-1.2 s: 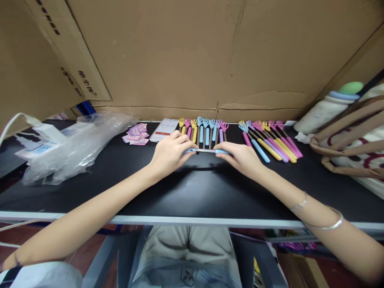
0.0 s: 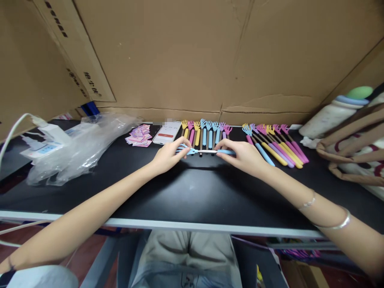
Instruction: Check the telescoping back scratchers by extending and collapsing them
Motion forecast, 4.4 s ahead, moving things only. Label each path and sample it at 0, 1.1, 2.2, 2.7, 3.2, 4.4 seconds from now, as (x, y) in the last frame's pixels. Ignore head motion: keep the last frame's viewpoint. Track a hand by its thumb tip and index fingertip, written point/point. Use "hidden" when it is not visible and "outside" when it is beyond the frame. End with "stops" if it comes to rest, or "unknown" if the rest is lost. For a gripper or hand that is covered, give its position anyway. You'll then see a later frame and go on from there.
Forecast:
blue telescoping back scratcher: (208, 151) (211, 154) (258, 110) (256, 131) (248, 140) (249, 147)
pink scratcher handle: (250, 141) (250, 141) (250, 141) (250, 141) (244, 146) (242, 146)
left hand: (191, 148)/(189, 150) (188, 140)/(189, 147) (192, 154)/(193, 153) (191, 160)/(195, 159) (191, 160)/(193, 163) (191, 162)/(194, 163)
right hand: (217, 153)/(217, 150) (218, 158)/(216, 153) (256, 123)/(258, 118) (255, 134)/(250, 132) (246, 141)/(243, 140) (245, 142)/(244, 142)

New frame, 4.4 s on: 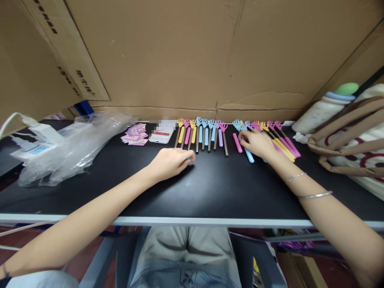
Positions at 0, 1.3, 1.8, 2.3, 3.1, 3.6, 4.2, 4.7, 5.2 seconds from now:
pink scratcher claw with metal rod: (224, 138) (225, 138) (228, 139) (228, 139) (230, 138) (229, 119) (190, 148) (191, 148) (198, 132)
pink scratcher handle: (238, 143) (230, 144) (232, 147) (235, 150) (236, 145) (244, 125) (215, 142) (228, 139) (237, 131)
left hand: (187, 160)/(190, 161) (188, 161)/(192, 163) (188, 161)/(192, 163) (188, 162)/(192, 162) (187, 158)/(190, 159) (187, 153)/(191, 153) (192, 149)/(192, 147) (184, 149)/(185, 146) (194, 124)/(196, 130)
right hand: (240, 139)/(240, 139) (228, 142)/(226, 143) (226, 147)/(231, 146) (231, 149)/(234, 144) (235, 148)/(230, 143) (243, 131)/(237, 129) (218, 150)/(211, 151) (226, 144)/(219, 143) (237, 134)/(232, 124)

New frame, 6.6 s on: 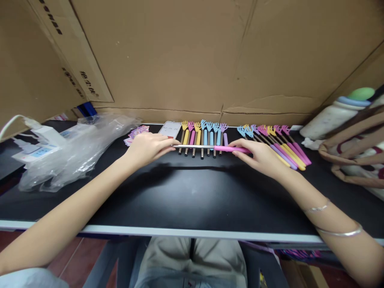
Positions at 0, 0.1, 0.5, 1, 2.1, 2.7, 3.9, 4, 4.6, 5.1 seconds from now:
pink scratcher handle: (232, 149) (231, 149) (233, 149) (232, 151) (232, 157) (233, 155) (238, 147) (238, 146) (237, 148) (235, 152)
left hand: (175, 148)/(176, 144) (176, 149)/(176, 144) (175, 149)/(176, 145) (175, 150)/(177, 146) (176, 154)/(177, 151) (178, 155)/(177, 151) (168, 138)/(165, 131) (163, 129)/(162, 128) (166, 133)/(166, 137) (163, 133)/(165, 136)
right hand: (234, 152)/(229, 149) (234, 152)/(229, 148) (234, 152)/(229, 149) (234, 152)/(228, 152) (231, 157)/(230, 160) (231, 156)/(230, 156) (238, 147)/(235, 148) (238, 146)/(235, 148) (237, 148)/(234, 150) (235, 150)/(235, 156)

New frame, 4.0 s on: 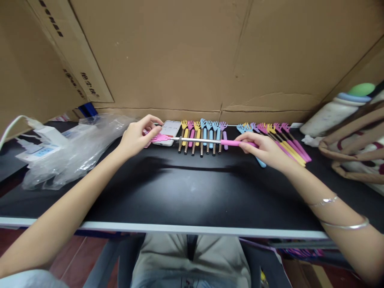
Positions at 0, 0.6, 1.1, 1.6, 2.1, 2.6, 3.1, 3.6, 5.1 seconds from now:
pink scratcher claw with metal rod: (183, 139) (183, 142) (182, 143) (184, 135) (183, 140) (181, 137) (180, 138) (179, 141) (179, 128)
pink scratcher handle: (237, 143) (237, 146) (235, 150) (238, 135) (236, 142) (231, 141) (232, 142) (230, 146) (233, 142)
left hand: (162, 128)/(162, 126) (165, 132)/(166, 136) (162, 132)/(165, 135) (160, 126)/(163, 127) (163, 128)/(164, 130) (160, 126)/(161, 128) (158, 126)/(160, 128) (160, 128)/(163, 130) (161, 130)/(165, 131)
right hand: (238, 144)/(235, 145) (237, 146)/(234, 148) (235, 148)/(234, 154) (251, 130)/(247, 131) (242, 133)/(241, 141) (239, 137)/(238, 140) (238, 143)/(235, 146) (237, 145)/(237, 154) (242, 136)/(241, 152)

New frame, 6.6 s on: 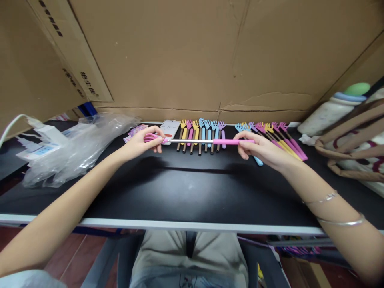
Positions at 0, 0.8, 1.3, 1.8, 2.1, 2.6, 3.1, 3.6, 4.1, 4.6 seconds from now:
pink scratcher claw with metal rod: (179, 141) (177, 144) (178, 146) (179, 148) (180, 152) (180, 153) (179, 144) (179, 149) (180, 151) (180, 153)
pink scratcher handle: (232, 142) (227, 149) (229, 150) (230, 151) (226, 154) (224, 156) (223, 147) (223, 149) (222, 154) (222, 154)
left hand: (167, 140)/(163, 140) (165, 142)/(164, 145) (166, 145)/(165, 147) (168, 147)/(168, 149) (171, 151)/(173, 154) (175, 153)/(175, 156) (176, 143)/(171, 140) (176, 148)/(166, 149) (175, 151)/(166, 152) (179, 153)/(170, 153)
right hand: (237, 142)/(235, 143) (235, 148)/(230, 160) (236, 146)/(241, 164) (235, 145)/(243, 163) (232, 147)/(241, 165) (229, 148)/(236, 166) (232, 142)/(234, 146) (232, 146)/(233, 150) (230, 149)/(230, 156) (229, 148)/(224, 154)

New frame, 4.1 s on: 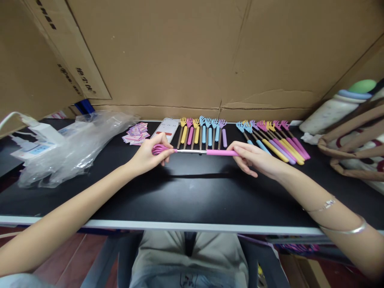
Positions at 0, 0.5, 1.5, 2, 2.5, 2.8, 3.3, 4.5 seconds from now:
pink scratcher claw with metal rod: (180, 150) (181, 152) (181, 150) (181, 152) (183, 150) (183, 149) (185, 149) (185, 161)
pink scratcher handle: (223, 153) (223, 153) (223, 152) (224, 156) (225, 152) (226, 152) (229, 151) (223, 161)
left hand: (175, 150)/(166, 151) (179, 152)/(170, 152) (177, 149)/(175, 152) (177, 151)/(176, 152) (178, 150)/(177, 151) (178, 149)/(174, 147) (177, 148)/(176, 145) (174, 167)/(174, 158)
right hand: (232, 148)/(231, 155) (231, 147)/(226, 154) (230, 152)/(226, 154) (228, 154)/(228, 162) (230, 151)/(229, 154) (229, 155)/(229, 153) (230, 149)/(235, 156) (228, 164)/(229, 161)

